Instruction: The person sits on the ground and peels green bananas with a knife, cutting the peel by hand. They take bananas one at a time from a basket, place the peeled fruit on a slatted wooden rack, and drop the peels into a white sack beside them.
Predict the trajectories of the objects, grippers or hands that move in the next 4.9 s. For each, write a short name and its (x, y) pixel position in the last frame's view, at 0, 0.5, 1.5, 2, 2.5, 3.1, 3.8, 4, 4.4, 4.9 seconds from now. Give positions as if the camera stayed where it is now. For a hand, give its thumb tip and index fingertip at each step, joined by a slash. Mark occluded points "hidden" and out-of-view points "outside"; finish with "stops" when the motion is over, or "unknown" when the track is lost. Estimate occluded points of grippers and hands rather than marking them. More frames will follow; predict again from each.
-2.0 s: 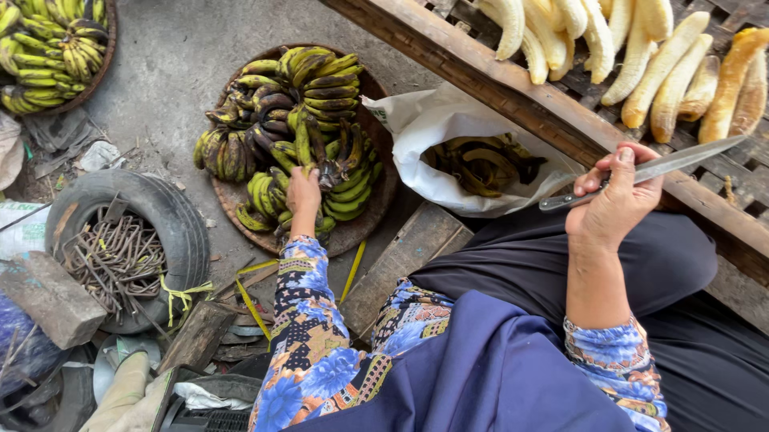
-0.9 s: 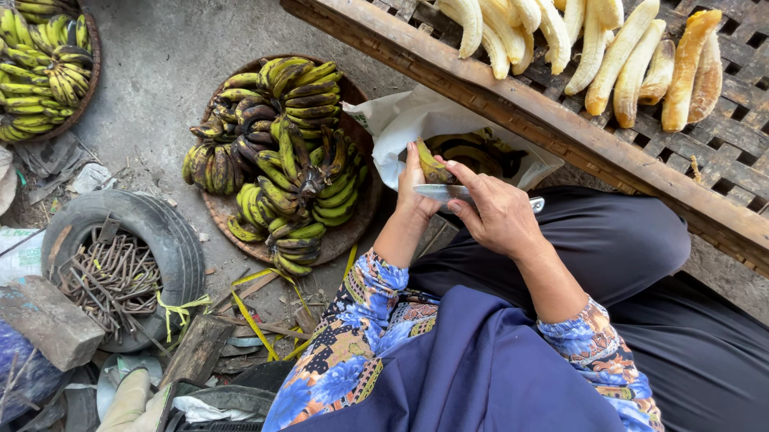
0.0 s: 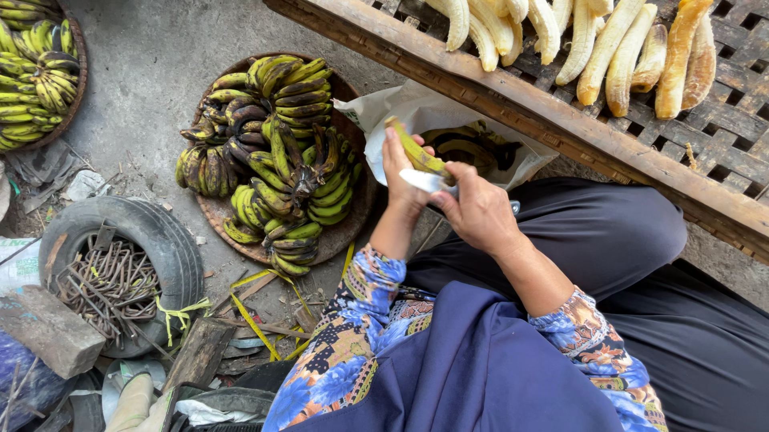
steel kitchen knife: (437, 185) (466, 148) (443, 149) (487, 143) (456, 145) (473, 156) (711, 84) (701, 90) (489, 140) (486, 140)
white sack: (448, 138) (448, 138) (448, 138) (448, 138) (448, 138) (448, 138) (446, 144) (446, 146) (436, 145) (408, 125)
long banana: (417, 151) (412, 198) (426, 170) (380, 162) (395, 158) (443, 174) (658, 67) (653, 60) stops
left hand: (385, 134)/(401, 127) (416, 165)/(433, 167) (417, 163)/(432, 157) (365, 145)/(369, 142) (385, 148)/(383, 144) (361, 122)/(362, 117) (447, 141)/(448, 122) (442, 168)/(442, 144) (455, 197)/(458, 179) (386, 162)/(390, 159)
right hand: (434, 193)/(451, 164) (468, 157)/(479, 142) (438, 155)/(437, 153) (461, 154)/(455, 149) (447, 159)/(448, 145) (451, 171)/(438, 164) (663, 74)/(668, 67) (657, 75)/(663, 68) (477, 142)/(485, 120) (477, 152)/(482, 128)

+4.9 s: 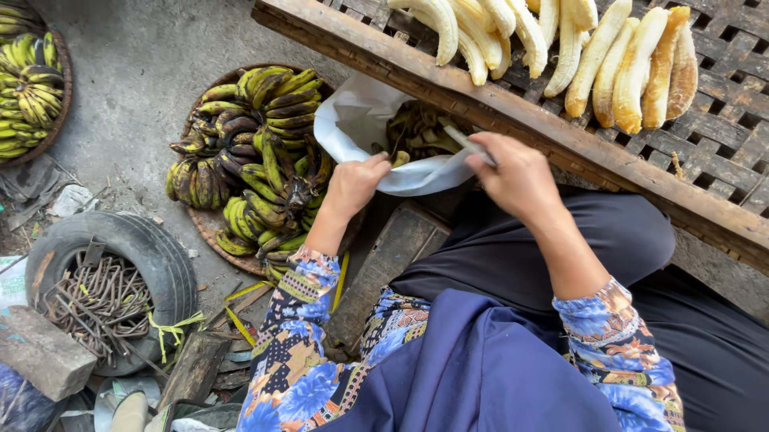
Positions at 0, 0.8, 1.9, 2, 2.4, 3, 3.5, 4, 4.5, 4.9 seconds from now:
steel kitchen knife: (478, 150) (488, 207) hidden hidden (439, 164) (437, 166) (423, 172) (411, 171) (409, 176) (410, 169)
white sack: (400, 137) (429, 152) (415, 149) (412, 145) (419, 146) stops
small banana: hidden hidden hidden hidden hidden hidden hidden hidden (271, 210) (297, 161)
left hand: (380, 172)/(383, 169) (362, 130)/(319, 98) (390, 172)/(385, 153) (385, 173)/(380, 145) (315, 160)/(311, 147) (327, 167)/(327, 157) (338, 201)/(308, 169) (295, 166)/(266, 156) (242, 209)/(258, 194) (320, 160)/(305, 154)
right hand: (470, 162)/(474, 138) (461, 212)/(456, 198) (457, 139)/(456, 127) (464, 128)/(465, 104) (457, 177)/(448, 162) (441, 182)/(441, 159) (417, 187)/(414, 163) (407, 184)/(405, 165) (404, 187)/(402, 169) (388, 172)/(384, 142)

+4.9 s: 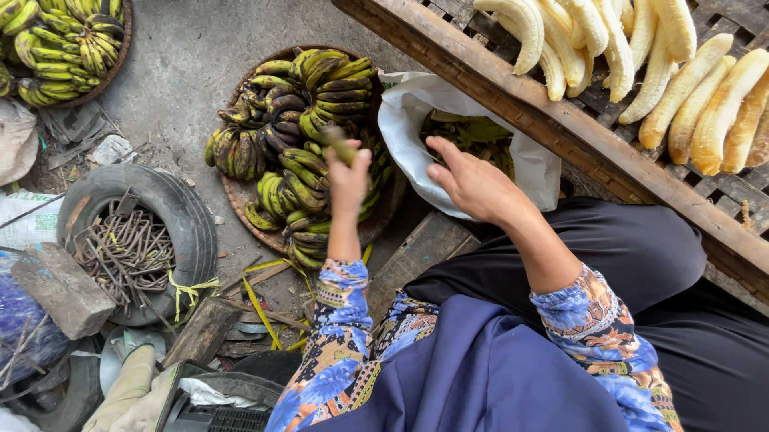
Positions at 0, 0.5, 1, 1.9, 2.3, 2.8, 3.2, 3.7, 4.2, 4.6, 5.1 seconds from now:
steel kitchen knife: (454, 172) (458, 163) (452, 157) (446, 164) (444, 167) (450, 155) (470, 145) (488, 129) (471, 138) (740, 178) (699, 179)
small banana: (340, 146) (449, 155) (447, 164) (378, 149) (431, 160) (438, 161) (445, 166) (440, 160) (409, 151) (612, 90) (694, 93)
left hand: (363, 149)/(349, 140) (454, 169)/(439, 138) (452, 171)/(437, 156) (338, 145)/(347, 115) (408, 151)/(422, 133) (411, 144)/(429, 130) (428, 138)/(443, 129) (429, 154)/(429, 129) (390, 136)/(393, 117) (595, 71)/(600, 31) (432, 175)/(419, 162)
right hand: (435, 172)/(434, 142) (462, 173)/(461, 134) (457, 169)/(465, 144) (475, 147)/(478, 157) (437, 169)/(447, 152) (457, 165)/(455, 151) (458, 154)/(457, 151) (470, 138)/(468, 139) (474, 147)/(480, 145) outside (757, 160)/(743, 155)

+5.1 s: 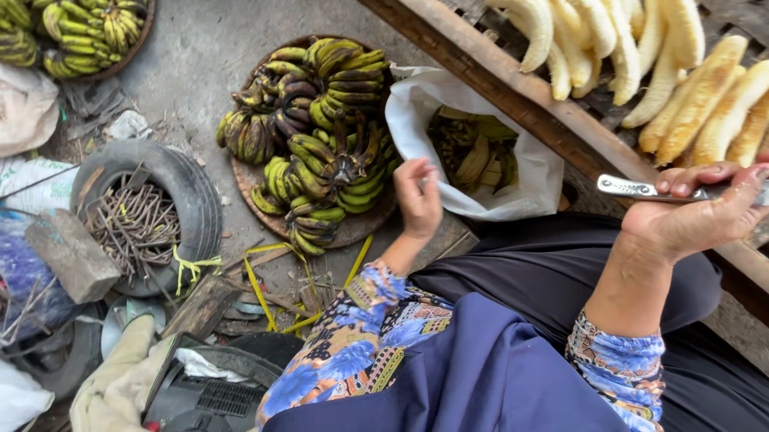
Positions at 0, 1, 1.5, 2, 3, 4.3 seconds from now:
steel kitchen knife: (703, 192) (673, 184) (664, 185) (655, 181) (477, 163) (479, 162)
bunch of small green bananas: (342, 146) (336, 146) (327, 138) (331, 138) (337, 149) (337, 149)
browned banana: hidden hidden hidden hidden (433, 161) (456, 167)
left hand: (435, 170)/(423, 156) (326, 146)/(322, 128) (302, 144)/(286, 140) (370, 158)/(345, 133) (421, 167)/(429, 151) (457, 177)/(447, 154)
right hand: (763, 176)/(749, 171) (703, 159)/(697, 159) (691, 155)/(686, 157) (678, 153)/(673, 154) (482, 176)/(483, 140) (481, 155)/(471, 162)

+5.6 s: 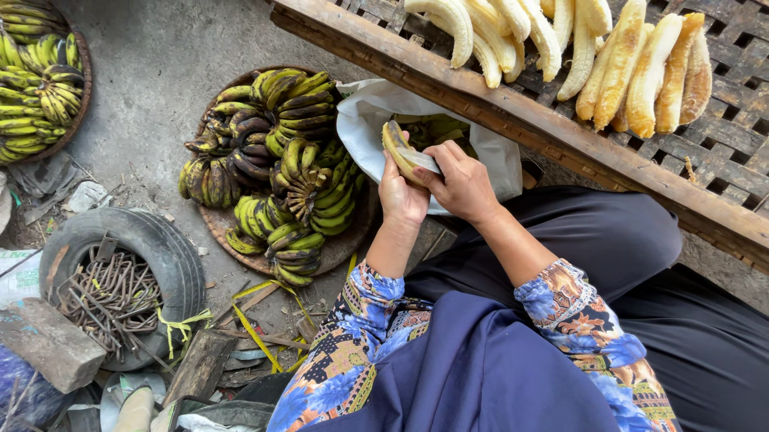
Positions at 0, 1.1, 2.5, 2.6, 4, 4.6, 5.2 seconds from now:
steel kitchen knife: (424, 163) (467, 135) (641, 144) (633, 141) (433, 168) (427, 174) (419, 144)
browned banana: (404, 154) (417, 165) (607, 60) stops
curved banana: hidden hidden (291, 157) (291, 155) (416, 165) stops
left hand: (383, 147)/(403, 127) (414, 163)/(409, 139) (356, 180)/(346, 171) (325, 154)/(304, 141) (430, 176)/(418, 154) (433, 175)/(418, 139) (427, 165)/(417, 145)
right hand: (419, 172)/(427, 155) (446, 141)/(444, 146) (672, 115)/(667, 110) (657, 115)/(657, 110) (443, 179)/(438, 139) (433, 183)/(432, 147) (425, 156)/(430, 148)

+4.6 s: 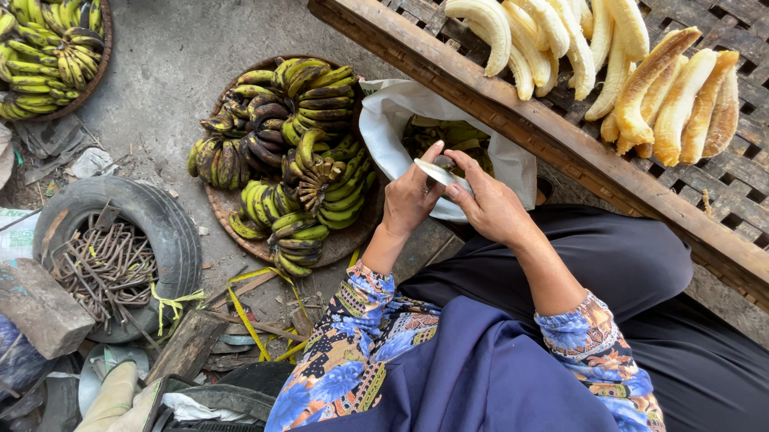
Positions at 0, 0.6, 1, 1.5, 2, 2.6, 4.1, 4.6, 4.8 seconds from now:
steel kitchen knife: (443, 178) (437, 148) (464, 143) (449, 146) (485, 148) (538, 152) (489, 161) (477, 168) (477, 158)
curved banana: (436, 169) (436, 168) (372, 152) (436, 179) (439, 179) (387, 148) (463, 165) (464, 178) (468, 175)
left hand: (447, 180)/(438, 142) (443, 170)/(436, 149) (373, 162)/(340, 150) (425, 162)/(431, 154) (424, 159)/(434, 155) (364, 147)/(372, 134) (358, 114)/(351, 111) (454, 172)/(456, 167) (444, 169)/(445, 166)
right hand: (448, 187)/(451, 152) (443, 160)/(448, 153) (465, 147)/(473, 148) (439, 155)/(446, 143) (452, 142)/(450, 147) (513, 142)/(503, 137) (458, 191)/(461, 167) (452, 201)/(462, 178) (455, 196)/(463, 174)

